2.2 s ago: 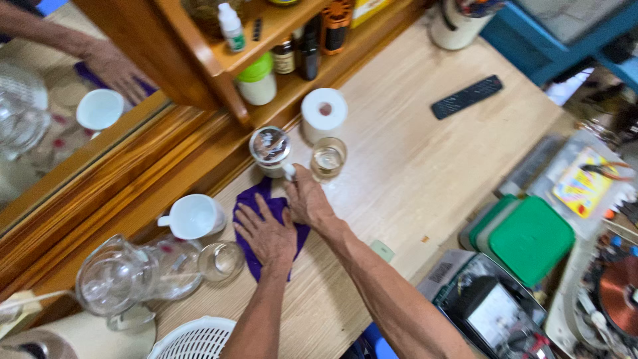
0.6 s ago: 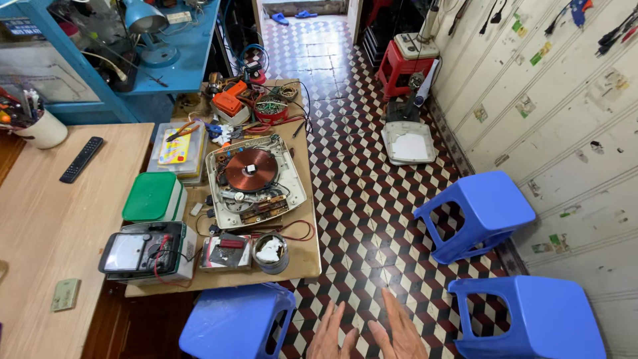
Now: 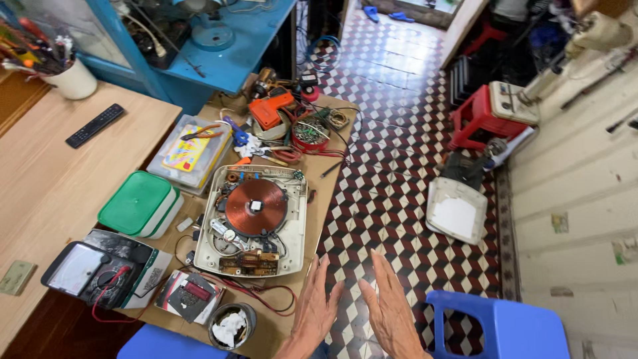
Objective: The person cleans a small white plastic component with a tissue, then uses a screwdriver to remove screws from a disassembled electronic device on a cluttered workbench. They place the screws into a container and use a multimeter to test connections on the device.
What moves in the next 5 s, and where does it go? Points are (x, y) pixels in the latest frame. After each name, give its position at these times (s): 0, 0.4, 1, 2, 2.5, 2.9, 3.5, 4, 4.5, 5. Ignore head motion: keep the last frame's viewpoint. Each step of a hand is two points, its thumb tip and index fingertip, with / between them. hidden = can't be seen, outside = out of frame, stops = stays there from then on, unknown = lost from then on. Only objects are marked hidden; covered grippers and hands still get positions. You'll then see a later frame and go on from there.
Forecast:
small white plastic component with green circuit board: hidden (323, 126) (323, 126) (303, 128) (295, 128) (290, 117) (273, 111) (256, 114) stops
left hand: (339, 285)/(322, 256) (345, 214)/(321, 197) (317, 159)/(334, 149) (315, 167)/(314, 167) (316, 157)/(313, 158) (304, 139)/(302, 140) (277, 117)/(268, 118) (262, 120)/(259, 124) (261, 119)/(258, 126) (258, 121)/(264, 123)
right hand: (363, 285)/(376, 256) (361, 197)/(359, 176) (352, 143)/(336, 138) (308, 138)/(298, 125) (294, 127)/(291, 125) (283, 109)/(291, 119) (264, 106)/(276, 120) (258, 101)/(263, 113) (259, 108)/(260, 118) (261, 112)/(260, 119)

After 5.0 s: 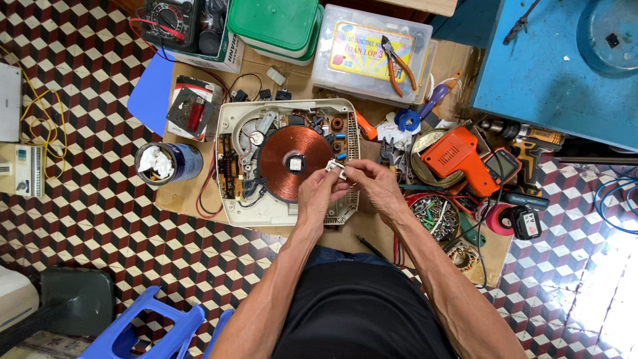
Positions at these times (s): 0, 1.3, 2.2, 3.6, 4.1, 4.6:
small white plastic component with green circuit board: (336, 170) (330, 185) (345, 173) (337, 169) (341, 168) (342, 176)
crumpled white tissue: (398, 136) (398, 136) (398, 136) (396, 139) (396, 140) (389, 155)
left hand: (336, 169)/(341, 174) (329, 194)/(321, 176) (332, 172)/(336, 165) (345, 178)/(341, 154) (343, 178)/(341, 154) (345, 184)/(339, 168)
right hand: (349, 170)/(346, 167) (335, 200)/(337, 181) (357, 175)/(351, 170) (403, 148)/(409, 146) (408, 147)/(411, 142) (404, 157)/(405, 152)

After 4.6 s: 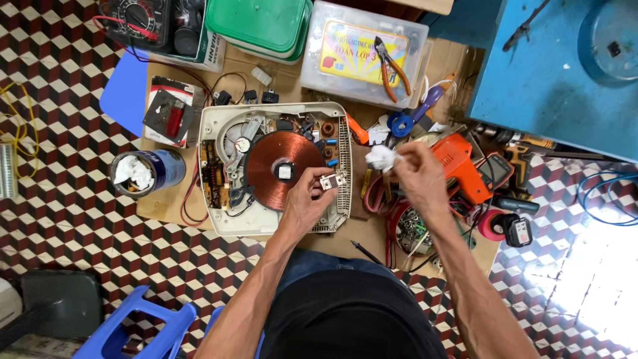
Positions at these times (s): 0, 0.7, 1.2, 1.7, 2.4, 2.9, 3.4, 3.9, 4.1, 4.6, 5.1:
small white plastic component with green circuit board: (332, 182) (336, 182) (340, 180) (342, 188) (341, 185) (344, 190) (347, 195) (349, 193) (348, 187) (346, 179) (345, 177)
crumpled white tissue: (381, 158) (348, 175) (361, 169) (355, 181) (369, 184) (358, 190) (356, 198) (354, 202) (353, 198) (362, 179) (366, 180)
left hand: (336, 190)/(329, 172) (340, 192)/(335, 175) (344, 192)/(339, 175) (347, 201)/(340, 184) (345, 195)/(339, 179) (343, 203)/(340, 185) (347, 205)/(345, 188) (349, 205)/(349, 185) (348, 197)/(346, 181) (351, 189)/(344, 172) (349, 189)/(343, 172)
right hand: (397, 160)/(398, 154) (351, 180)/(348, 178) (369, 171)/(367, 167) (357, 186)/(356, 178) (377, 176)/(369, 178) (359, 183)/(360, 184) (358, 195)/(361, 191) (362, 198)/(367, 198) (367, 200)/(366, 202) (375, 179)/(370, 174) (370, 178)/(367, 172)

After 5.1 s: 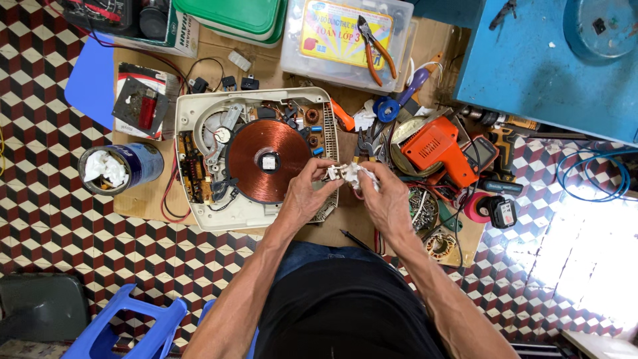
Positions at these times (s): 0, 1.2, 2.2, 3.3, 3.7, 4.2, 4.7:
small white plastic component with green circuit board: (337, 173) (320, 160) (311, 155) (338, 183) (313, 188) (307, 197) (337, 198)
crumpled white tissue: (359, 176) (354, 183) (358, 181) (350, 200) (320, 213) (327, 233) (350, 217)
left hand: (340, 185)/(335, 167) (312, 154)/(313, 156) (302, 150)/(309, 152) (342, 194)/(332, 166) (311, 200)/(303, 182) (304, 207)/(300, 191) (339, 203)/(334, 194)
right hand: (362, 173)/(359, 167) (362, 175)/(357, 172) (366, 172)/(358, 167) (349, 186)/(344, 178) (322, 200)/(320, 187) (321, 206)/(320, 208) (348, 194)/(342, 201)

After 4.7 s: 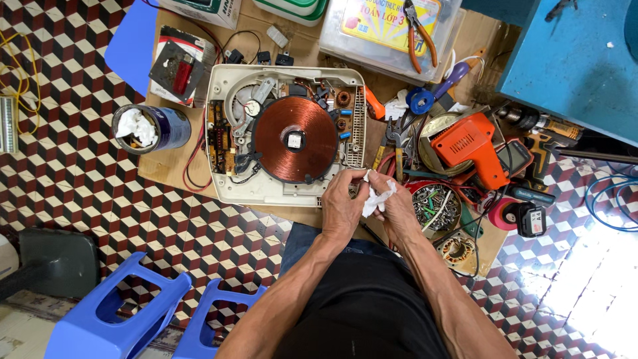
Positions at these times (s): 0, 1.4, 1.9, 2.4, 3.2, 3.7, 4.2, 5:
small white plastic component with green circuit board: (365, 177) (367, 159) (362, 161) (362, 154) (366, 162) (366, 162) (367, 161) (327, 147)
crumpled white tissue: (377, 197) (373, 175) (379, 164) (417, 136) (416, 122) stops
left hand: (366, 182)/(362, 172) (364, 168)/(365, 155) (356, 181)/(366, 144) (357, 173)/(361, 139) (359, 181)/(363, 147) (359, 179)/(367, 148) (360, 177)/(367, 147) (329, 156)/(324, 142)
right hand: (376, 175)/(369, 182) (382, 155)/(372, 161) (365, 177)/(369, 146) (414, 144)/(414, 123) (367, 181)/(373, 149) (368, 181)/(370, 151) (367, 181)/(371, 150) (325, 172)/(335, 135)

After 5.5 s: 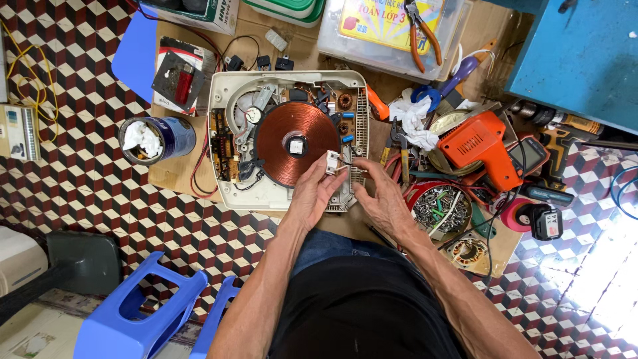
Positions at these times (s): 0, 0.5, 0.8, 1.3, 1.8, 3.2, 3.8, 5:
small white plastic component with green circuit board: (333, 163) (335, 163) (335, 160) (346, 166) (349, 167) (357, 171) (355, 174) (354, 188)
left hand: (322, 162)/(333, 152) (323, 163)/(334, 154) (323, 161)/(333, 150) (348, 177)/(329, 139) (354, 180)/(338, 137) (359, 183)/(345, 138) (359, 187)/(343, 142) (352, 209)/(340, 180)
right hand: (355, 187)/(356, 163) (354, 188)/(354, 164) (355, 190)/(354, 167) (376, 163)/(366, 154) (363, 168)/(362, 157) (372, 170)/(367, 162) (373, 164)/(364, 164) (369, 189)/(367, 180)

